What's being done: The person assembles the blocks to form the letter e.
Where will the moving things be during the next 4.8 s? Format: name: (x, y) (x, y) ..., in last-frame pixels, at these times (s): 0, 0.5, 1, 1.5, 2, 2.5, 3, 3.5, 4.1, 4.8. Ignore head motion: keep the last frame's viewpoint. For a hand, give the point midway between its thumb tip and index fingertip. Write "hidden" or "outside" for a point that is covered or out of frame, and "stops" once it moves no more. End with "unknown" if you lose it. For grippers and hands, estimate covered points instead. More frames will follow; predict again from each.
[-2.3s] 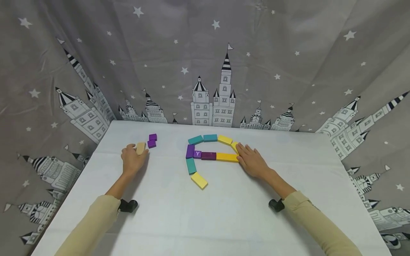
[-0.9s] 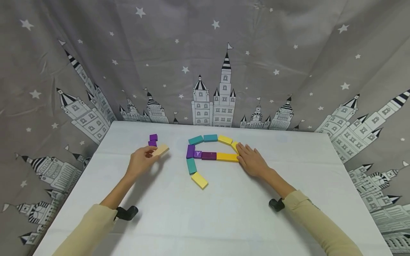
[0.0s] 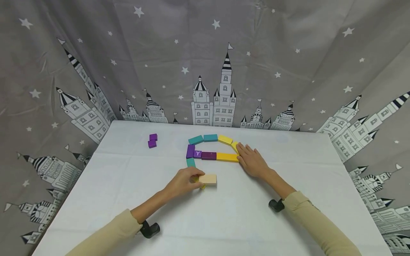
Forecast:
natural wood rectangular block: (208, 180) (213, 185) (214, 187) stops
left hand: (196, 179) (201, 184) (203, 186) (204, 186) (205, 187) (205, 188) (205, 188) (205, 188) (205, 188) (172, 152)

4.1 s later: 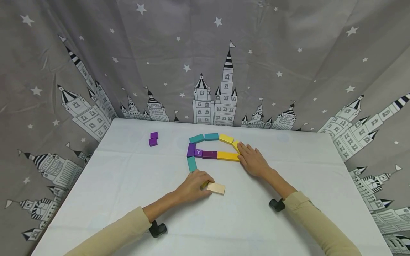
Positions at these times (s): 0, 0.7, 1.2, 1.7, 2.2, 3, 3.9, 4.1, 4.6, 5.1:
small purple square block: (153, 142) (153, 142) (153, 142) (153, 141) (157, 143) (198, 156) (227, 183) (228, 185) (229, 188) (230, 189)
left hand: (206, 187) (172, 151) (141, 137) (144, 140) (149, 143) (189, 157) (218, 183) (219, 185) (220, 187) (221, 189)

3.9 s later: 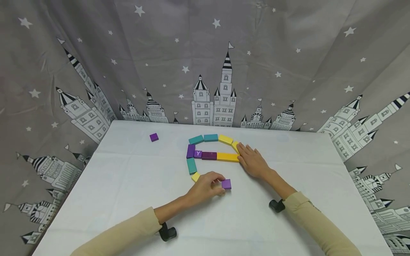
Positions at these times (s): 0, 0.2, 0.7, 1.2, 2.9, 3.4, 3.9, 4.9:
left hand: (217, 184) (219, 186) (220, 188) (220, 190) (208, 174) (172, 146) (150, 137) (151, 139)

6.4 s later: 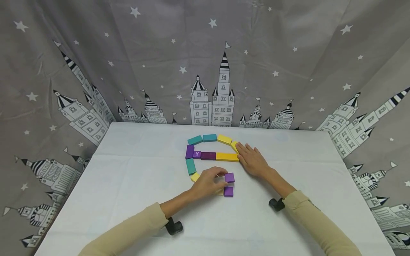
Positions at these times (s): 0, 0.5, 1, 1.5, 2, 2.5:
small purple square block: (229, 178) (237, 187) (238, 189) stops
left hand: (220, 178) (228, 187) (229, 189) (229, 191) (229, 191) (228, 187)

